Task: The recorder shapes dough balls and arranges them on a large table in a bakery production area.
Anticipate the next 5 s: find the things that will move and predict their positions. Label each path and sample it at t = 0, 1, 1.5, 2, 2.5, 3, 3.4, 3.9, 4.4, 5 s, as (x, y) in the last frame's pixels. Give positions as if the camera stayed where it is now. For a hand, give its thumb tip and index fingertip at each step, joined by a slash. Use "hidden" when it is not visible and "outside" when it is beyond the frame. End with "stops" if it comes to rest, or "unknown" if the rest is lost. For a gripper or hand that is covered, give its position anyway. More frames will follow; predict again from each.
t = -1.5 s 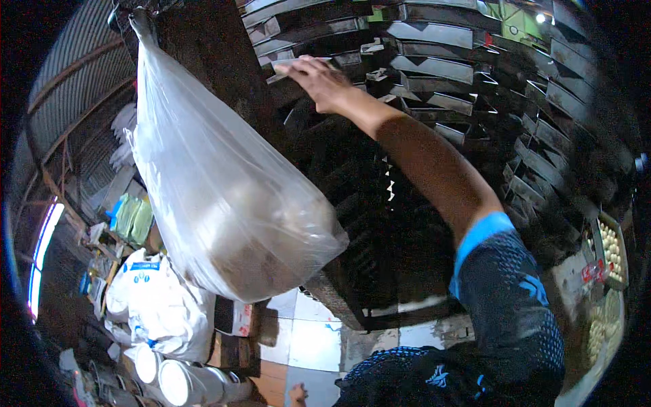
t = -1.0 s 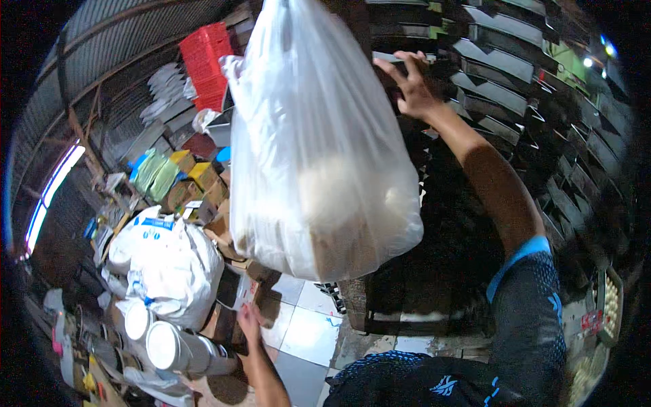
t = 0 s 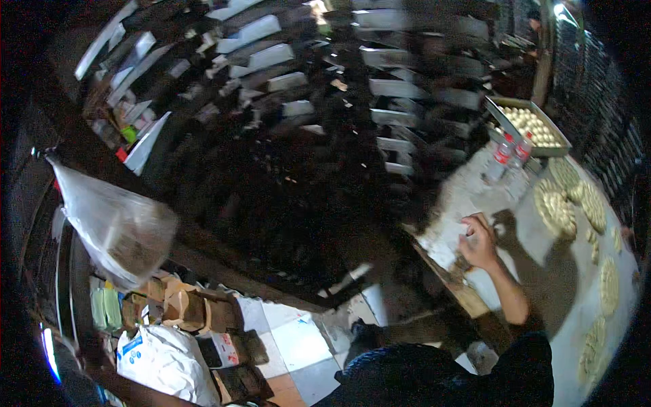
metal baking tray: hidden (358, 302) (467, 240) (470, 233) stops
clear water bottle with red label: (499, 160) (499, 160) (499, 160) (502, 157) (508, 163) (560, 265) (535, 349) (505, 366) (517, 366) hidden
red bottle cap: (508, 137) (508, 137) (508, 137) (528, 157) (556, 189) (591, 246) (567, 354) (537, 383) hidden hidden
left hand: (90, 299)/(95, 286) outside/(330, 406) (436, 313)/(425, 285) (413, 298)/(410, 281) (400, 256)/(398, 248) (552, 298)/(548, 258) (543, 359)/(549, 334) (505, 385)/(519, 357) (525, 397)/(545, 357) unknown
right hand: (464, 236)/(465, 224) (484, 334)/(476, 316) (516, 264)/(527, 255) (506, 140)/(509, 127) (516, 146)/(522, 143) (582, 248)/(586, 239) (556, 364)/(567, 346) (532, 394)/(536, 378) (550, 406)/(567, 394) unknown

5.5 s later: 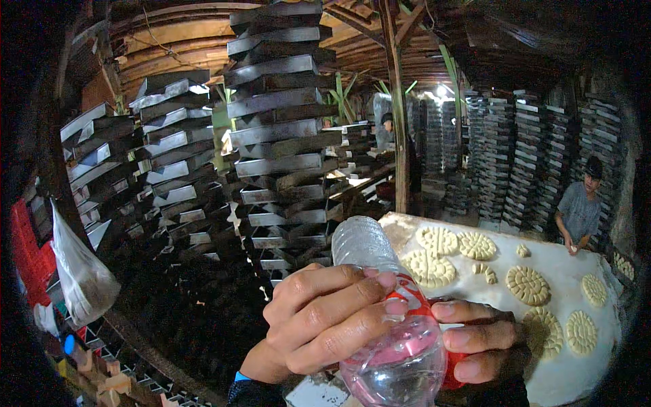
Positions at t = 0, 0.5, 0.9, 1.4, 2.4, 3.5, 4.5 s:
clear water bottle with red label: (384, 315) (390, 306) (401, 296) (415, 314) (407, 341) (356, 247) (360, 247)
red bottle cap: (454, 370) (459, 365) (468, 358) (479, 342) (427, 320) (359, 233) (361, 232)
left hand: (384, 316)/(400, 297) (390, 308)/(400, 291) (400, 302)/(411, 284) (409, 307)/(413, 279) (417, 354)/(408, 324) (258, 406)/(249, 400) (322, 356)/(320, 339)
right hand: (423, 367)/(459, 364) (428, 373)/(468, 352) (429, 359)/(479, 342) (446, 360)/(488, 331) (410, 336)/(430, 317) (357, 238)/(361, 233) (508, 363)/(511, 361)

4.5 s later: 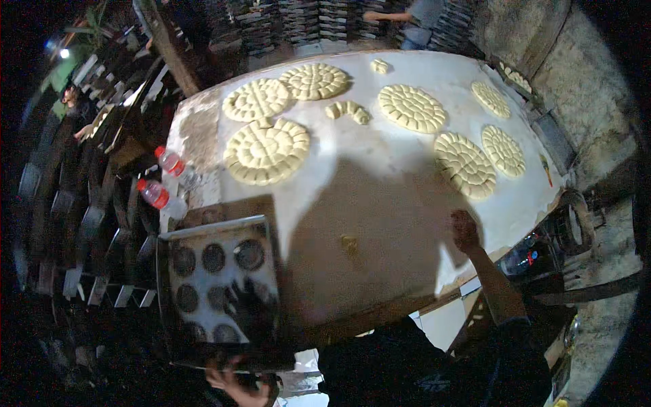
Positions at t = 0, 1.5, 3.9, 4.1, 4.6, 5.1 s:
strip of cut dough pieces: (348, 112) (383, 137) (396, 193) stops
left hand: (259, 375)/(236, 364) (365, 149)/(364, 144) (317, 293)/(313, 287) (340, 263)/(336, 256) (278, 344)/(250, 332) (271, 345)/(238, 332)
right hand: (450, 222)/(451, 218) (458, 236)/(464, 228) (436, 233)/(437, 226) (422, 218)/(427, 210) (370, 275)/(364, 266) (354, 283)/(359, 279)

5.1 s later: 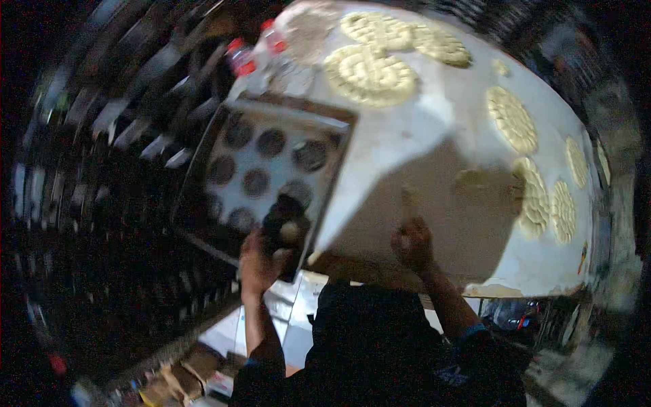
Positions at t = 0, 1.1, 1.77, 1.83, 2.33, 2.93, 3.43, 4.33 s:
dough ball: hidden (445, 231) hidden hidden hidden hidden (311, 211) (307, 208)
dough ball: hidden (475, 236) hidden hidden hidden hidden hidden (317, 185)
left hand: (288, 253)/(264, 225) (454, 237)/(441, 223) (359, 233)/(352, 222) (366, 226)/(359, 211) (354, 225)/(350, 217) (380, 193)/(377, 185) (313, 221)/(306, 202) (486, 219)/(484, 205)
right hand: (396, 236)/(403, 234) (459, 242)/(454, 236) (478, 258)/(484, 249) (468, 262)/(477, 252) (468, 240)/(475, 228) (478, 205)/(482, 203) (451, 227)/(446, 223) (507, 257)/(507, 259)

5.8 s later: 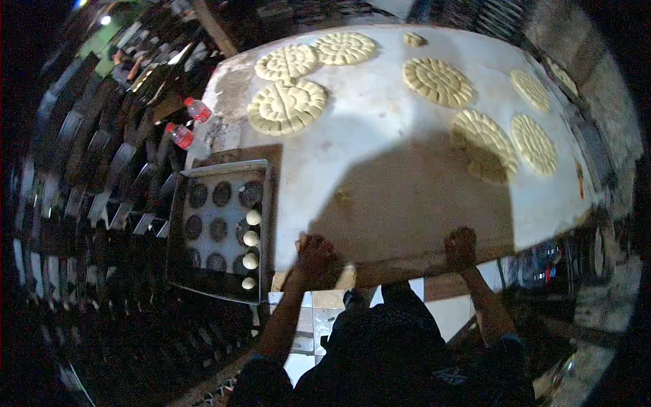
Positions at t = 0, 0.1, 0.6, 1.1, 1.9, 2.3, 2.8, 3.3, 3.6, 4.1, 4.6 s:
dough ball: hidden hidden hidden hidden hidden hidden hidden (429, 203) (362, 228) hidden hidden
left hand: (327, 252)/(322, 240) (328, 234)/(318, 220) (325, 239)/(317, 227) (299, 225)/(296, 218) (255, 204)/(236, 188) (340, 194)/(329, 182) (421, 147)/(411, 139) (433, 203)/(428, 198) (363, 232)/(356, 222) (313, 219)/(307, 211) (311, 217)/(304, 208)
right hand: (447, 238)/(453, 229) (452, 224)/(456, 216) (431, 210)/(434, 199) (435, 186)/(437, 177) (248, 192)/(246, 178) (398, 194)/(403, 187) (458, 183)/(464, 185) (460, 214)/(463, 212) (394, 225)/(403, 221) (452, 203)/(457, 202) (436, 194)/(440, 184)

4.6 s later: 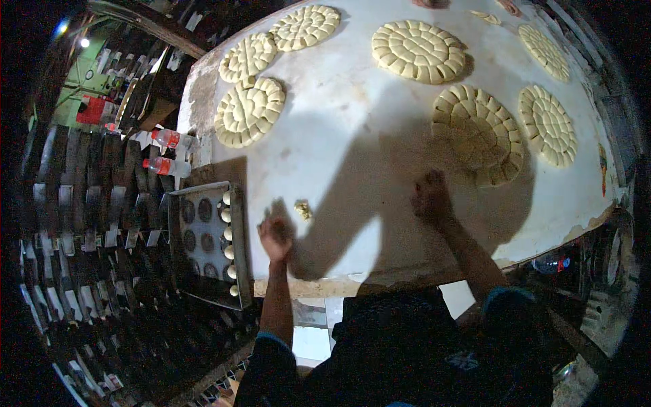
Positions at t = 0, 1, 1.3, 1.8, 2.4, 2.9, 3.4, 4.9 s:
dough ball: hidden (227, 283) (227, 288) (219, 296) stops
cut dough piece: hidden hidden hidden hidden (413, 138) (345, 237) hidden hidden
left hand: (286, 227)/(278, 219) (236, 289)/(221, 278) (233, 290)/(217, 279) (318, 231)/(306, 215) (413, 122)/(394, 119) (329, 235)/(334, 229) (303, 246)/(292, 240) (291, 276)/(281, 263)
right hand: (415, 198)/(420, 186) (368, 217)/(371, 213) (214, 286)/(207, 277) (411, 213)/(418, 210) (436, 217)/(441, 213) (346, 242)/(360, 229) (434, 238)/(441, 234) (442, 212)/(442, 199)

